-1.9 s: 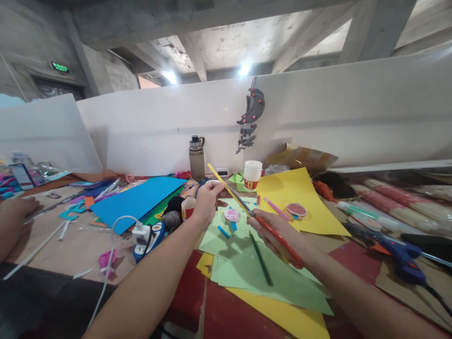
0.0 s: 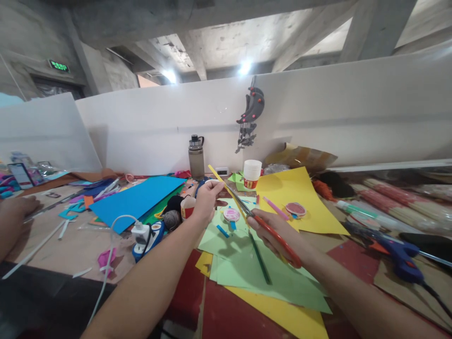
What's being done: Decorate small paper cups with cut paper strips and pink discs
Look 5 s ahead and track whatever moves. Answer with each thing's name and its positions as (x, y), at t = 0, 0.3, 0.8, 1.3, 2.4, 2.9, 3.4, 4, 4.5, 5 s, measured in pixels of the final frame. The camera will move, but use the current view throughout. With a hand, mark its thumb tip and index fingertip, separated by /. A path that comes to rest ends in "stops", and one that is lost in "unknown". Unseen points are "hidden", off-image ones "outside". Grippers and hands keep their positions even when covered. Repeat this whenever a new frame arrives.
thin yellow paper strip: (225, 186) (225, 185) (224, 187) (226, 188) (226, 189) (227, 190) (227, 191) (229, 193) stops

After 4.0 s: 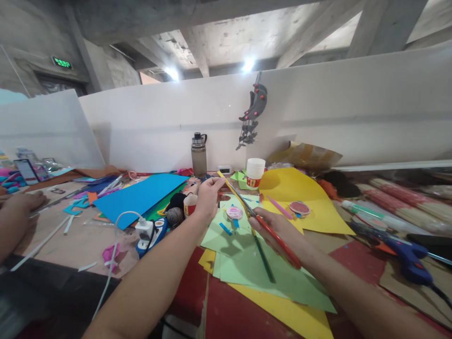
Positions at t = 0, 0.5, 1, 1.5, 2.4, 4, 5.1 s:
thin yellow paper strip: (232, 190) (233, 190) (234, 193) (235, 193) (238, 197) (241, 199) (241, 202)

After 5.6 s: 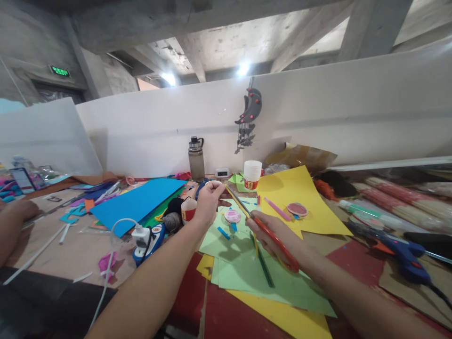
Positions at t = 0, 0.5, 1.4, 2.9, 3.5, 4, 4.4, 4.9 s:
red-handled scissors: (259, 225) (259, 225) (259, 224) (277, 205) (280, 222) stops
thin yellow paper strip: (238, 205) (238, 206) (238, 205) (243, 218) (250, 211) (249, 208) (265, 191) (266, 196)
thin yellow paper strip: hidden hidden hidden (259, 247) (263, 242) (259, 235) (260, 239) (261, 245)
left hand: (227, 184)/(225, 187) (228, 184)/(227, 187) (229, 184)/(228, 189) (228, 187)/(230, 188) (233, 187)/(232, 190) (232, 188)/(230, 192) (233, 190)/(230, 195) (242, 224)/(233, 205)

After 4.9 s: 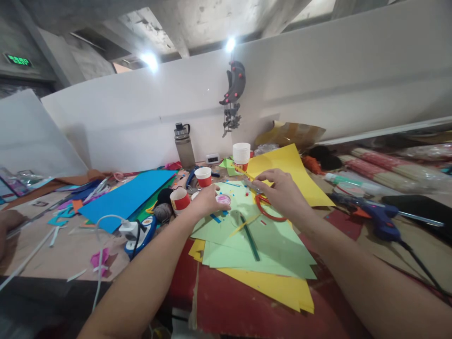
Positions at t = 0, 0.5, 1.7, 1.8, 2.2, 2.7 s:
thin yellow paper strip: (251, 178) (254, 167) (245, 188) (244, 187) (242, 179) (227, 205)
pink and white paper disc: (223, 200) (223, 186) (242, 182) (241, 181) (221, 172) (211, 167)
left hand: (231, 208)/(222, 190) (229, 190)/(224, 184) (241, 190)/(241, 184) (241, 187)/(239, 182) (219, 174)/(217, 174) (209, 167)/(207, 169)
right hand: (255, 180)/(254, 182) (260, 174)/(259, 180) (247, 180)/(251, 188) (245, 180)/(250, 188) (255, 175)/(249, 184) (234, 204)/(234, 215)

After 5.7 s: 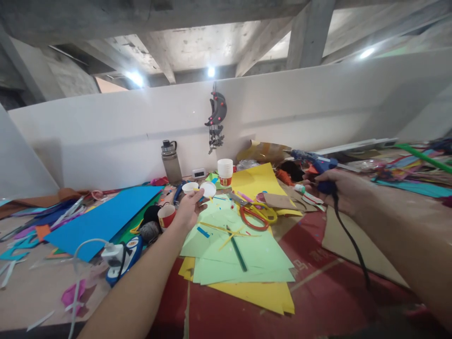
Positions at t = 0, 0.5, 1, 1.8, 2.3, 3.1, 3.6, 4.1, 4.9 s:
thin yellow paper strip: (220, 229) (220, 229) (220, 229) (220, 229) (220, 229) (220, 229) (220, 229) (220, 229) (222, 213)
pink and white paper disc: (208, 189) (204, 188) (203, 189) (205, 189) (205, 188) (205, 188) (202, 187) (200, 187) (197, 185)
blue hot glue gun: (319, 168) (247, 172) (240, 185) (240, 186) (240, 186) (241, 186) (233, 198) (224, 199) (230, 205)
left hand: (204, 189)/(203, 192) (202, 189)/(201, 189) (201, 188)/(200, 190) (205, 189)/(204, 190) (204, 189)/(204, 190) (203, 188)/(202, 188) (200, 187)/(199, 189) (199, 187)/(197, 189) (196, 185)/(194, 187)
right hand: (315, 178)/(311, 174) (243, 190)/(245, 183) (236, 195)/(238, 196) (236, 196)/(240, 197) (236, 196)/(240, 197) (237, 196)/(240, 197) (233, 206)/(236, 207) (225, 205)/(229, 207) (210, 224)/(211, 227)

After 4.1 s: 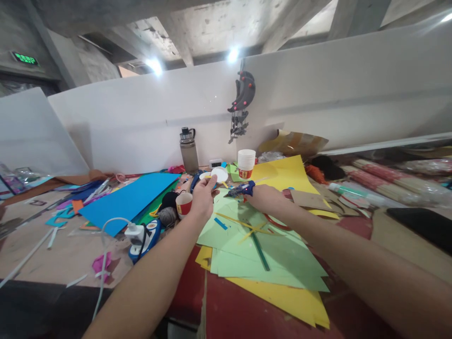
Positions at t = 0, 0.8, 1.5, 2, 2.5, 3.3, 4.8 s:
thin yellow paper strip: (242, 223) (243, 206) (244, 192) (246, 185) (246, 189) stops
pink and white paper disc: (219, 175) (216, 173) (223, 177) (234, 185) (236, 188) (234, 189) (233, 190)
blue hot glue gun: (245, 190) (252, 196) (252, 196) (252, 196) (252, 196) hidden hidden
left hand: (218, 174)/(216, 177) (216, 173)/(213, 175) (219, 177)/(217, 177) (231, 183)/(231, 183) (236, 187)/(232, 184) (242, 191)/(235, 185) (242, 190)/(232, 186)
right hand: (245, 196)/(249, 199) (228, 215)/(228, 217) (250, 194)/(250, 194) (249, 186)/(251, 193) (246, 189)/(246, 194) stops

